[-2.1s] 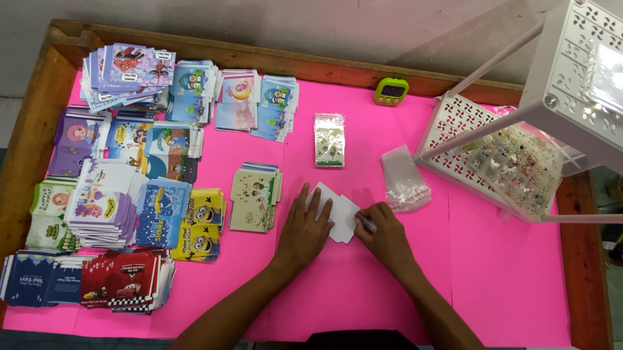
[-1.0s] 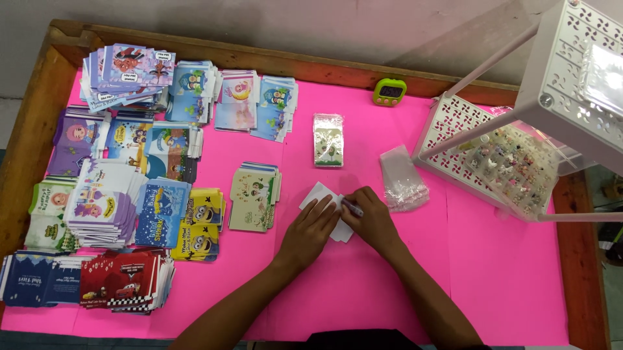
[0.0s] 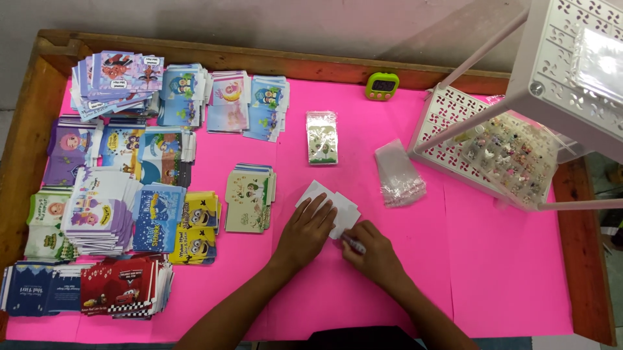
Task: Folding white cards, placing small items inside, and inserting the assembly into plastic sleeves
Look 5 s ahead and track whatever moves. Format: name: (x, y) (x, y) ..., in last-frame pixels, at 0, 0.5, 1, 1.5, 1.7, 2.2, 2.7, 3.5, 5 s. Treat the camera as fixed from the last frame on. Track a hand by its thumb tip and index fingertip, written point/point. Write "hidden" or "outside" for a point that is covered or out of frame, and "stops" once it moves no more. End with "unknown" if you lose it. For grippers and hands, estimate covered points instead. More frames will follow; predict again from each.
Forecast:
small purple glue stick: (354, 244) (418, 221) (428, 214) stops
left hand: (332, 223)/(336, 210) (336, 232)/(346, 218) (341, 249)/(341, 223) (335, 239)/(340, 221) (334, 234)/(341, 221) (337, 239)/(338, 215) (331, 233)/(339, 217) (331, 236)/(339, 232) (328, 239)/(339, 233)
right hand: (344, 242)/(346, 236) (403, 220)/(415, 205) (416, 216)/(436, 206) (362, 244)/(366, 237) (353, 234)/(355, 228) (351, 228)/(355, 225) (351, 225)/(356, 223) (359, 219)/(361, 216) (359, 229)/(362, 219)

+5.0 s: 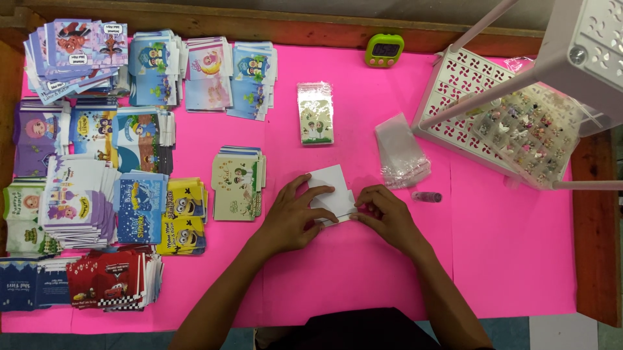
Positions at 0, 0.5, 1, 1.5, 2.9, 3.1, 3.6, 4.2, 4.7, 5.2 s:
left hand: (320, 227)/(332, 221) (317, 230)/(331, 222) (318, 229)/(329, 217) (317, 230)/(329, 218) (314, 231)/(328, 219) (314, 231)/(327, 220) (314, 232)/(330, 211) (313, 231)/(331, 209) (313, 232)/(330, 203) (314, 231)/(331, 200)
right hand: (354, 216)/(357, 205) (360, 215)/(362, 206) (329, 228)/(339, 241) (348, 224)/(356, 236) (357, 221)/(366, 234) (357, 221)/(366, 233) (329, 231)/(338, 242) (351, 225)/(358, 236) (335, 229)/(344, 239) (347, 227)/(354, 237)

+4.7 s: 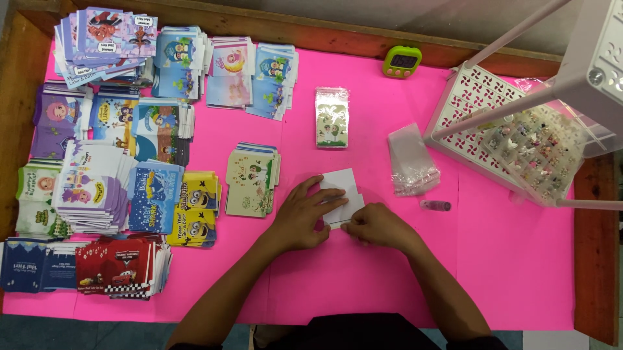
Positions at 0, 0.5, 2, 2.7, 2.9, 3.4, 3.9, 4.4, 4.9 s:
folding envelope card, white inside with pale green print: (341, 198) (342, 198) (338, 212) stops
left hand: (325, 230)/(343, 203) (325, 229)/(344, 200) (348, 206)/(353, 192) (348, 209)/(350, 201) (347, 209)/(349, 201) (347, 210)/(347, 200) (342, 209)/(348, 198) (340, 209)/(347, 197) (337, 212)/(345, 199)
right hand: (346, 229)/(353, 240) (358, 228)/(363, 239) (361, 211)/(361, 190) (364, 213)/(363, 196) (364, 214)/(363, 197) (365, 216)/(359, 198) (364, 215)/(360, 196) (369, 217)/(359, 198) (377, 216)/(368, 198)

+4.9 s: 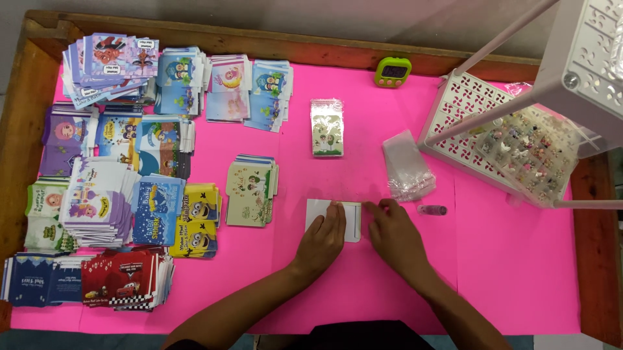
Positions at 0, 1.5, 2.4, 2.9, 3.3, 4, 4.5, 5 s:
folding envelope card, white inside with pale green print: (333, 221) (333, 220) (333, 220) (332, 221) (331, 220) (361, 178) (358, 186) (359, 190)
left hand: (335, 220)/(342, 206) (335, 221)/(342, 207) (335, 223)/(342, 207) (336, 222)/(342, 206) (339, 218)/(338, 207) (349, 221)/(344, 215) (348, 216)/(340, 219) (345, 220)/(336, 221)
right hand: (375, 222)/(365, 205) (353, 203)/(358, 209) (352, 204)/(355, 210) (363, 200)/(372, 209) (357, 217)/(358, 205) (352, 207)/(354, 200) (350, 214)/(354, 213) (371, 199)/(371, 193)

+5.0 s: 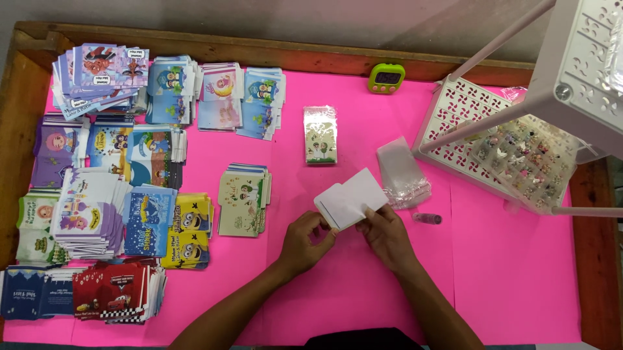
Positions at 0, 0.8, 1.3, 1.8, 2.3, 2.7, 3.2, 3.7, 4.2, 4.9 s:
folding envelope card, white inside with pale green print: (350, 199) (341, 211) (349, 209) (349, 209) (346, 208) (345, 207) (346, 209) (345, 209) (345, 208) (349, 214)
left hand: (337, 230)/(327, 231) (338, 230)/(333, 229) (335, 226)/(337, 227) (334, 227)/(336, 225) (331, 223)/(332, 221) (327, 219)/(327, 216) (327, 219)/(328, 216) (328, 218)/(329, 216) (327, 217)/(328, 216) (329, 222)/(331, 220)
right hand: (363, 208)/(363, 201) (353, 218)/(357, 196) (351, 219)/(354, 209) (351, 220)/(356, 210) (348, 222)/(353, 207) (349, 230)/(355, 203) stops

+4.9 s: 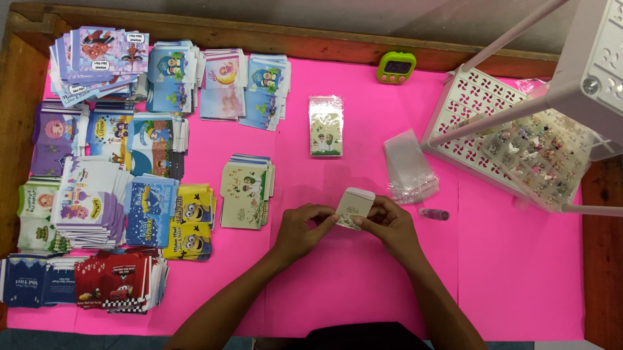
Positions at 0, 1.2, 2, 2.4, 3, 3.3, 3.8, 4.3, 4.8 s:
folding envelope card, white inside with pale green print: (354, 209) (356, 217) (356, 216) (356, 215) (352, 206) (361, 203) (338, 212) stops
left hand: (333, 217)/(336, 215) (336, 223)/(339, 220) (336, 222)/(339, 220) (336, 221)/(337, 220) (332, 214)/(334, 212) (332, 210)/(328, 194) (323, 221)/(326, 214) (325, 228)/(326, 214) (326, 228)/(326, 213)
right hand: (355, 223)/(361, 199) (365, 213)/(367, 211) (369, 208)/(369, 209) (365, 211)/(366, 214) (361, 210)/(360, 198) (371, 208)/(370, 204) (354, 228)/(345, 218) (336, 230)/(346, 240) (348, 226)/(358, 237)

